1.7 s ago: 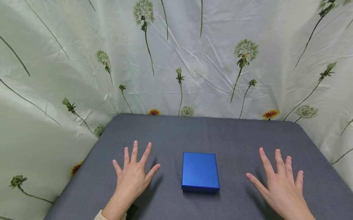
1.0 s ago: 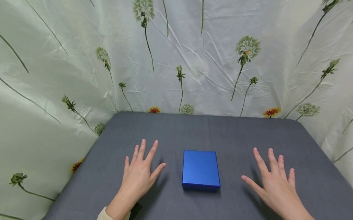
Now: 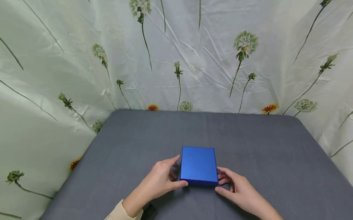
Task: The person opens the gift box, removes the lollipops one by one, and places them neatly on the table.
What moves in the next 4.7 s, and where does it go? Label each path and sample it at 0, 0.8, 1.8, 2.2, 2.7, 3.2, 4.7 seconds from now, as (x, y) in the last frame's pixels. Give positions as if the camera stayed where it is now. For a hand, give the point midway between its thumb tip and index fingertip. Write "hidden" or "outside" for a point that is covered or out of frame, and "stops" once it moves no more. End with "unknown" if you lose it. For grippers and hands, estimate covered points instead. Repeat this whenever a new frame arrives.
blue gift box lid: (199, 165) (199, 164) (199, 164) (199, 163) (199, 163) (199, 162) (169, 152)
left hand: (183, 170) (189, 162) (185, 168) (184, 170) (184, 170) (184, 169) (152, 157)
right hand: (215, 178) (215, 179) (215, 176) (214, 175) (214, 175) (215, 174) (187, 165)

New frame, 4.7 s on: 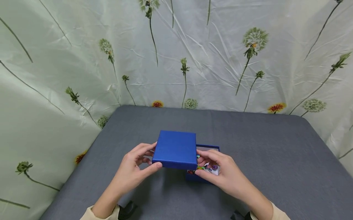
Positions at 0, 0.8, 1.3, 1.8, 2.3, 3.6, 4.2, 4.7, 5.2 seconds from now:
blue gift box lid: (176, 149) (162, 151) (158, 149) (157, 147) (152, 154) (144, 164) (144, 161) stops
left hand: (159, 153) (145, 156) (143, 155) (138, 155) (134, 167) (128, 176) (127, 173) (126, 174) (129, 167)
right hand: (193, 162) (181, 160) (178, 159) (172, 161) (164, 168) (155, 173) (155, 169) (155, 171) (160, 180)

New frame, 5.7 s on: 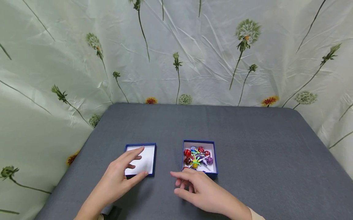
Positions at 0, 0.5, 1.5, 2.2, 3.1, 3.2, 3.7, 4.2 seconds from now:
yellow lollipop with white stick: (195, 165) (195, 165) (195, 165) (196, 164) (198, 163) (199, 162) (201, 159) (203, 158)
left hand: (144, 162) (169, 161) (182, 163) stops
right hand: (170, 184) (199, 171) (208, 157) (207, 159) (209, 156) (210, 156) (214, 153) (218, 152)

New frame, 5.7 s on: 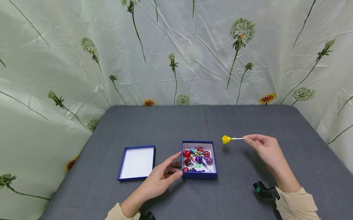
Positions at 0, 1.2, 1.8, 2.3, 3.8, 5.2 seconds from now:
yellow lollipop with white stick: (227, 139) (239, 141) stops
right hand: (243, 138) (255, 143) (255, 145) (255, 146) (248, 135) (205, 154)

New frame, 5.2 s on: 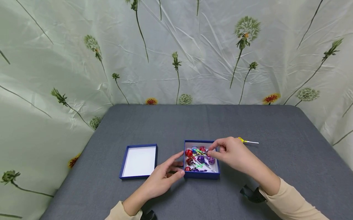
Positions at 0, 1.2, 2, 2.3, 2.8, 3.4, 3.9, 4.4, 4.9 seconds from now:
dark red lollipop with green stick: (190, 161) (190, 161) (189, 160) (189, 161) (190, 159) (193, 156) (198, 151) (211, 144) (224, 144)
right hand: (207, 154) (198, 170) (198, 165) (200, 161) (201, 157) (207, 153) (214, 149) (228, 144) (241, 145)

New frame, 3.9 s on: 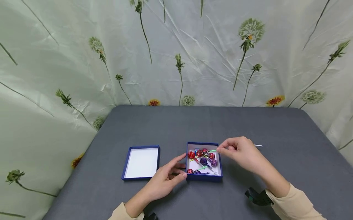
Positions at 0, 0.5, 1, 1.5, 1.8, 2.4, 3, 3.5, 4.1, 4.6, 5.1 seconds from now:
dark red lollipop with green stick: (201, 153) (213, 146) (227, 146) (240, 143) (248, 141) (255, 141) (262, 141) stops
right hand: (217, 151) (231, 147) (244, 147) (258, 148) (266, 146) unknown

